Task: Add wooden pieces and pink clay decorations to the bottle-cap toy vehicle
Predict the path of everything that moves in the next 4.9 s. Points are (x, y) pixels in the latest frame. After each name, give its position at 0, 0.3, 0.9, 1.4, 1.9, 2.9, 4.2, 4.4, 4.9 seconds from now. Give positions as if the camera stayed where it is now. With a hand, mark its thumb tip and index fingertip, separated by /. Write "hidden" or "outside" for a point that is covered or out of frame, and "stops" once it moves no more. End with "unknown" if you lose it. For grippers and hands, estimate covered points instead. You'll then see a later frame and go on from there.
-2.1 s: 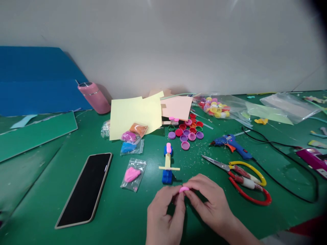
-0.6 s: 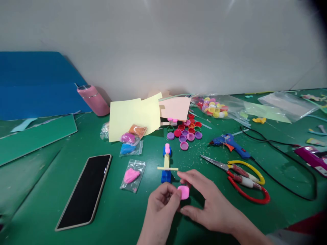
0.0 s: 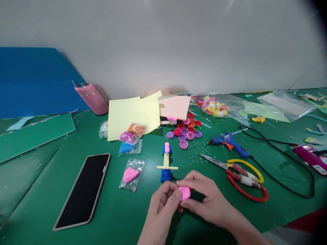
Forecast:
small piece of pink clay: (184, 193) (184, 196) (184, 195) (186, 199) (185, 200) (182, 194) (181, 191) stops
left hand: (182, 188)/(184, 198) (188, 191)/(187, 208) (190, 196)/(191, 205) (193, 197)/(193, 197) (193, 196)/(192, 204) (186, 190)/(184, 201) (185, 187)/(187, 194) (186, 188)/(188, 193) (186, 186)/(186, 197)
right hand: (183, 203)/(176, 189) (183, 209)/(175, 190) (185, 208)/(175, 191) (185, 214)/(176, 195) (190, 220)/(178, 195) (186, 214)/(177, 188) (194, 203)/(182, 183) (194, 206)/(182, 183) (195, 212)/(185, 180)

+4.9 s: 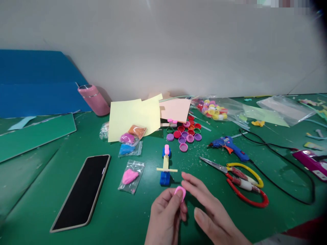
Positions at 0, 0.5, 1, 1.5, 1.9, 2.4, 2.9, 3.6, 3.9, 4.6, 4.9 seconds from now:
small piece of pink clay: (180, 193) (181, 195) (183, 195) (177, 187) (177, 187) (189, 202) (188, 194) (186, 190) (182, 193) (186, 201) (187, 203)
left hand: (185, 188)/(185, 200) (185, 190)/(184, 200) (187, 189)/(184, 202) (181, 181)/(181, 191) (181, 182)/(181, 192) (194, 199)/(193, 211) (188, 193)/(191, 201) (191, 193)/(192, 192) (186, 192)/(189, 195) (191, 195)/(193, 207) (191, 198)/(194, 211)
right hand: (194, 215)/(185, 182) (192, 214)/(183, 184) (193, 205)/(186, 178) (176, 219)/(182, 180) (176, 223)/(183, 183) (189, 214)/(182, 181) (188, 203)/(190, 173) (188, 191)/(186, 194) (187, 193)/(186, 194) (191, 196)/(180, 195) (192, 196)/(180, 194)

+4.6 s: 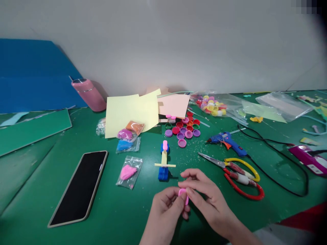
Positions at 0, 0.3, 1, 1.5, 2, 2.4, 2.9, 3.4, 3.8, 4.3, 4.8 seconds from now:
small piece of pink clay: (183, 195) (184, 197) (182, 196) (182, 188) (177, 184) (176, 184) (178, 187) (182, 191) (181, 189) (181, 185) (180, 191)
left hand: (189, 189)/(191, 202) (189, 193)/(191, 205) (186, 191)/(186, 205) (187, 187)/(190, 192) (179, 181)/(182, 189) (178, 180)/(183, 188) (182, 183)/(184, 192) (189, 190)/(193, 198) (188, 188)/(193, 195) (185, 184)/(185, 182) (184, 188)/(186, 191)
right hand: (189, 191)/(178, 189) (190, 191)/(178, 189) (188, 192)/(178, 186) (189, 185)/(181, 181) (184, 198)/(178, 177) (181, 207)/(180, 175) (188, 198)/(183, 175) (186, 188)/(180, 187) (185, 185)/(179, 180) (183, 183)/(185, 185) (186, 189)/(179, 182)

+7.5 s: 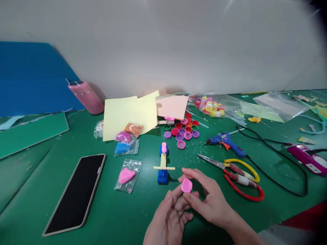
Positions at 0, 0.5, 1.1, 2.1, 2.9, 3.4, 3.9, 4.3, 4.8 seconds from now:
small piece of pink clay: (186, 186) (184, 198) (180, 194) (181, 191) (174, 187) stops
left hand: (173, 189)/(187, 186) (183, 197)/(189, 197) (184, 193)/(189, 193) (178, 189)/(185, 200) (173, 185)/(177, 188) (172, 185)/(179, 188) (174, 184)/(181, 186) (172, 184)/(178, 183) (175, 185)/(178, 186)
right hand: (187, 195)/(183, 172) (187, 208)/(177, 178) (183, 192)/(178, 191) (181, 192)/(178, 192) (179, 194)/(172, 186) (180, 193)/(173, 189) (180, 190)/(175, 188) (180, 195)/(174, 187) (187, 192)/(180, 183)

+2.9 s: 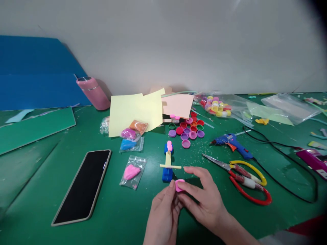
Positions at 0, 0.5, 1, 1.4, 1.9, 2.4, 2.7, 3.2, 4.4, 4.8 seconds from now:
left hand: (179, 183)/(184, 187) (178, 183)/(186, 187) (181, 183)/(187, 185) (178, 182)/(184, 181) (182, 184)/(185, 185) (181, 184)/(188, 187) (182, 185)/(188, 188) (182, 189)/(186, 188) (183, 186)/(184, 183) (181, 182)/(179, 181)
right hand: (185, 193)/(179, 185) (186, 191)/(179, 187) (186, 189)/(181, 187) (186, 194)/(180, 186) (193, 191)/(186, 181) (188, 191)/(182, 190) (188, 192)/(183, 187) (187, 197)/(183, 194) (185, 184)/(181, 180) (189, 185)/(182, 175)

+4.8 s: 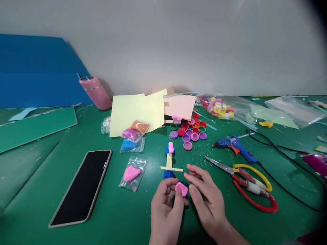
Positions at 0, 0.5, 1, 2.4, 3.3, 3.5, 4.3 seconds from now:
left hand: (183, 186)/(181, 184) (183, 190)/(183, 188) (184, 192)/(185, 190) (184, 191)/(186, 195) (183, 191)/(182, 193) (183, 190)/(181, 193) (182, 190)/(178, 188)
right hand: (191, 189)/(184, 178) (184, 192)/(185, 198) (185, 191)/(187, 200) (189, 190)/(190, 198) (183, 188)/(178, 188) (182, 191)/(176, 184) (181, 191)/(181, 198)

